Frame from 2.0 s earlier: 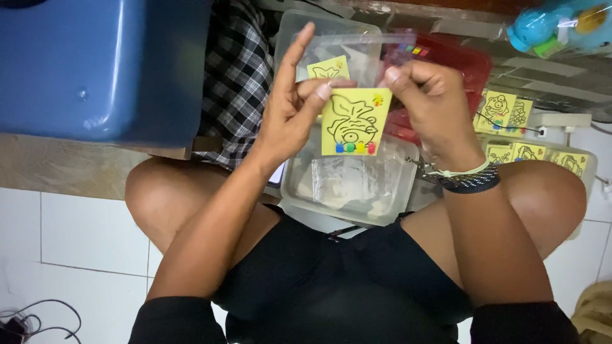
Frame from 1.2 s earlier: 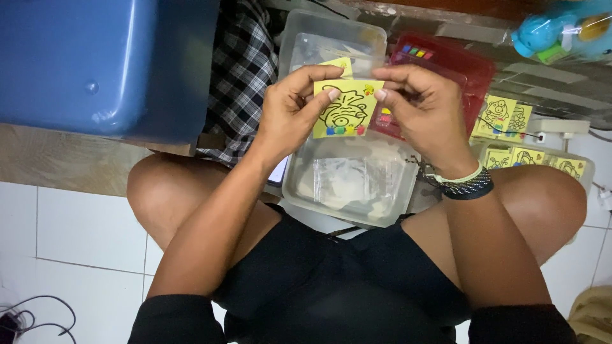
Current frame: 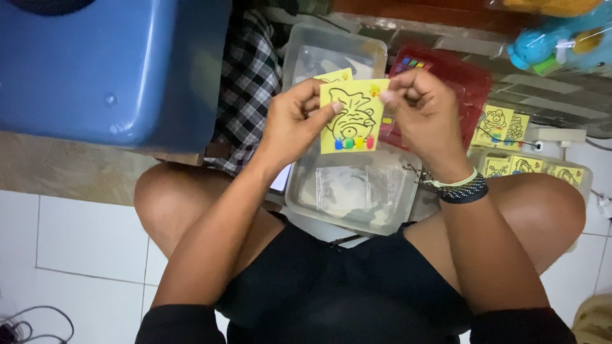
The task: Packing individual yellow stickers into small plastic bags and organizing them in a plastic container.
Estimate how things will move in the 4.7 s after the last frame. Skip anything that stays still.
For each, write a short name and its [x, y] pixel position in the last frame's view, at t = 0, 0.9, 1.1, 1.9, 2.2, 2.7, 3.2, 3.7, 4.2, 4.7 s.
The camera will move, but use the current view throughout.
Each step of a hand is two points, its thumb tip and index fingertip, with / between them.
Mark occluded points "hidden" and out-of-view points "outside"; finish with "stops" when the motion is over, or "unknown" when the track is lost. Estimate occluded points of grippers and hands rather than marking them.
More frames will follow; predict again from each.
bagged yellow fish sticker with paint strip: [352, 116] [405, 148] [476, 178] outside outside [568, 289] [547, 254] [530, 231] stops
small clear plastic bag: [345, 189] [345, 189] [345, 189] [345, 189] [345, 189] [345, 189] [345, 189] [345, 189] [343, 188] [329, 181]
left hand: [335, 108]/[335, 96] [332, 119]/[328, 112] [354, 145]/[350, 133] [298, 198]/[307, 176] [283, 197]/[291, 165] [284, 206]/[299, 177] [307, 210]/[314, 182] [325, 187]/[322, 158] [322, 177]/[325, 167] [322, 181]/[326, 176]
right hand: [382, 93]/[389, 86] [382, 109]/[385, 100] [396, 109]/[398, 101] outside [556, 200]/[578, 193] [464, 255]/[463, 255] [451, 233]/[454, 227] [441, 226]/[444, 222] outside [337, 195]/[334, 169]

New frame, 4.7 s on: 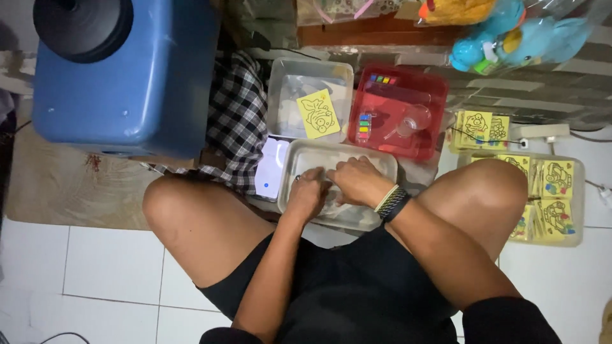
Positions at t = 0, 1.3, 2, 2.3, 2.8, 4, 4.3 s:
small clear plastic bag: [332, 191] [335, 118] [330, 129] [324, 133] [321, 136] [327, 140] [334, 129]
left hand: [326, 191]/[329, 187] [322, 124]/[327, 117] [321, 125]/[325, 115] [321, 127]/[321, 117] [322, 128]/[324, 110] [321, 132]/[330, 127] [320, 128]/[326, 121]
right hand: [339, 202]/[335, 180] [349, 112]/[352, 81] [344, 111]/[345, 106] [356, 102]/[363, 87] [334, 139]/[328, 126] [328, 136]/[334, 128] [339, 127]/[340, 126]

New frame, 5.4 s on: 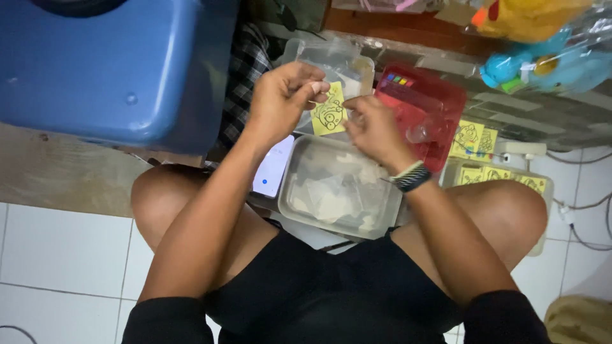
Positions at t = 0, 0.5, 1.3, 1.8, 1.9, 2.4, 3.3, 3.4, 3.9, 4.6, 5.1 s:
yellow fish sticker: [328, 109] hidden hidden hidden hidden [426, 54] [395, 82] [394, 84] [371, 103] [341, 140] [340, 144]
small clear plastic bag: [330, 81] [320, 71] [326, 66] [324, 59] [323, 60] [337, 87] [349, 137] [348, 134] [350, 130] [341, 139] [341, 140]
left hand: [317, 87]/[321, 79] [318, 87]/[323, 76] [320, 84]/[323, 75] [316, 82]/[321, 70] [317, 82]/[321, 70] [331, 104]/[335, 96] [348, 131]/[350, 125] [346, 132]/[349, 125] [349, 131]/[345, 130] [348, 134]/[351, 121] [353, 131]/[360, 104]
right hand: [347, 123]/[344, 106] [319, 114]/[344, 100] [318, 120]/[326, 116] [326, 113]/[327, 107] [339, 111]/[337, 101] [470, 62]/[484, 60] [424, 86]/[433, 86] [426, 87]/[434, 86] [400, 95]/[403, 81] [379, 124]/[380, 96] [364, 132]/[365, 128]

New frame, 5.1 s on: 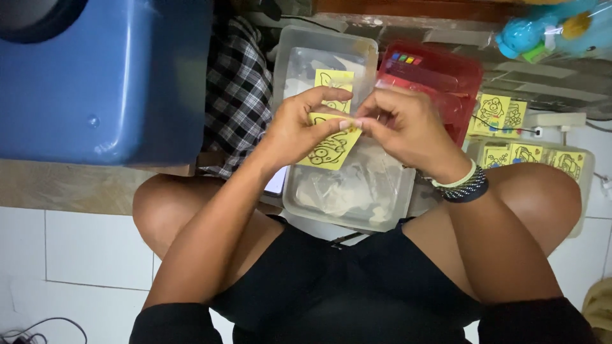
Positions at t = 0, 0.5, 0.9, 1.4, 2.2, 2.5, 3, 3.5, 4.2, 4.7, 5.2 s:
yellow fish sticker: [332, 141] [338, 126] [319, 108] [314, 107] [343, 130] [343, 132] [342, 138] [346, 138] [345, 127] [349, 125] [357, 124]
small clear plastic bag: [335, 137] [342, 121] [325, 91] [321, 83] [349, 125] [346, 129] [347, 135] [348, 135] [348, 122] [352, 118] [361, 109]
strip of coloured paints: [380, 119] [380, 119] [380, 119] [386, 114] [407, 96] [377, 119] [377, 121] [359, 128] [362, 111] [354, 131] [359, 136]
left hand: [346, 126]/[352, 96] [340, 121]/[340, 110] [326, 104]/[321, 94] [318, 102]/[313, 95] [339, 129]/[341, 116] [340, 135]/[347, 121] [346, 139]/[351, 126] [349, 139]/[351, 126] [346, 124]/[349, 109] [345, 111]/[351, 106] [336, 106]/[325, 53]
right hand: [359, 125]/[359, 122] [368, 108]/[372, 104] [400, 109]/[401, 100] [382, 127]/[385, 112] [398, 103]/[403, 92] [374, 128]/[369, 114] [364, 134]/[360, 113] [362, 116]/[360, 112] [382, 98]/[371, 86] [372, 98]/[369, 90] [395, 73]/[387, 91]

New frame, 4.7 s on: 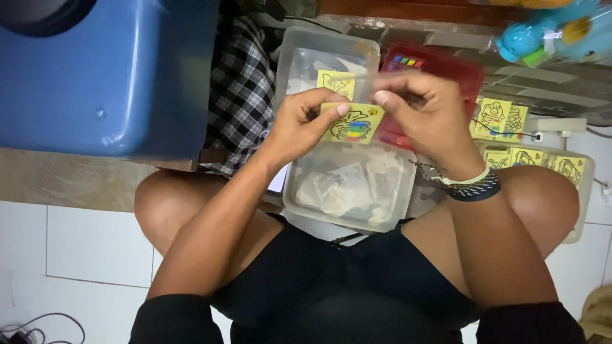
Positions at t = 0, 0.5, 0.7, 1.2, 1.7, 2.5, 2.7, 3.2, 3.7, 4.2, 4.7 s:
yellow fish sticker: [351, 123] [359, 122] [362, 124] [345, 113] [342, 117] [351, 133] [344, 134] [345, 114] [356, 104] [455, 107] [595, 130]
small clear plastic bag: [354, 117] [362, 107] [366, 109] [347, 101] [342, 115] [351, 133] [344, 134] [347, 113] [358, 103] [455, 106] [595, 130]
strip of coloured paints: [356, 129] [360, 134] [365, 135] [351, 125] [348, 127] [359, 144] [352, 145] [354, 125] [368, 116] [468, 118] outside
left hand: [347, 109]/[353, 104] [338, 105]/[328, 52] [346, 113]/[353, 88] [329, 100]/[336, 76] [328, 100]/[332, 85] [351, 128]/[347, 74] [347, 122]/[351, 101] [333, 108]/[336, 91] [336, 104]/[328, 97] [317, 182]/[314, 164] [321, 203]/[330, 179]
right hand: [374, 96]/[371, 88] [397, 72]/[388, 90] [398, 73]/[388, 91] [374, 100]/[378, 66] [376, 101]/[376, 89] [378, 95]/[378, 96] [371, 99]/[372, 98] [367, 95]/[377, 91] [375, 92]/[383, 86] [434, 83]/[436, 87] [598, 77]/outside

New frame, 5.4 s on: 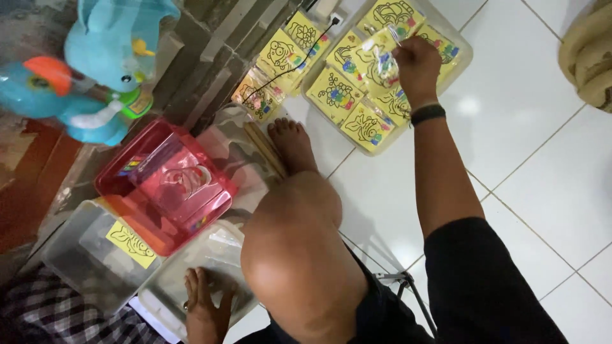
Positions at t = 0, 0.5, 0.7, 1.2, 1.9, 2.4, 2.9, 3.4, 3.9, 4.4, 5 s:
yellow fish sticker: [380, 59] [354, 48] [342, 43] stops
small clear plastic bag: [380, 59] [354, 48] [342, 43] stops
strip of coloured paints: [387, 67] [363, 54] [350, 47] [350, 47] [350, 47] [350, 47] [350, 47] [350, 47] [350, 47] hidden hidden
small clear plastic bag: [225, 263] [225, 263] [225, 263] [225, 263] [186, 262] [50, 301] [65, 294] [101, 286] [99, 286] [109, 306] [114, 292]
left hand: [231, 294]/[199, 271] [235, 294]/[201, 274] [238, 287]/[203, 271] [213, 275]/[204, 266] [192, 287]/[179, 274] [78, 320]/[51, 321] [86, 318]/[20, 308] [104, 300]/[95, 287] [109, 297]/[106, 286] [116, 290]/[109, 283] [105, 296]/[96, 282]
right hand: [398, 51]/[398, 47] [358, 78]/[355, 60] [348, 87]/[348, 75] [331, 125]/[325, 112] outside [103, 336]/[23, 291] [65, 276]/[55, 268] [75, 283]/[70, 279] [70, 291]/[70, 287] [75, 315]/[52, 308] [104, 295]/[100, 294]

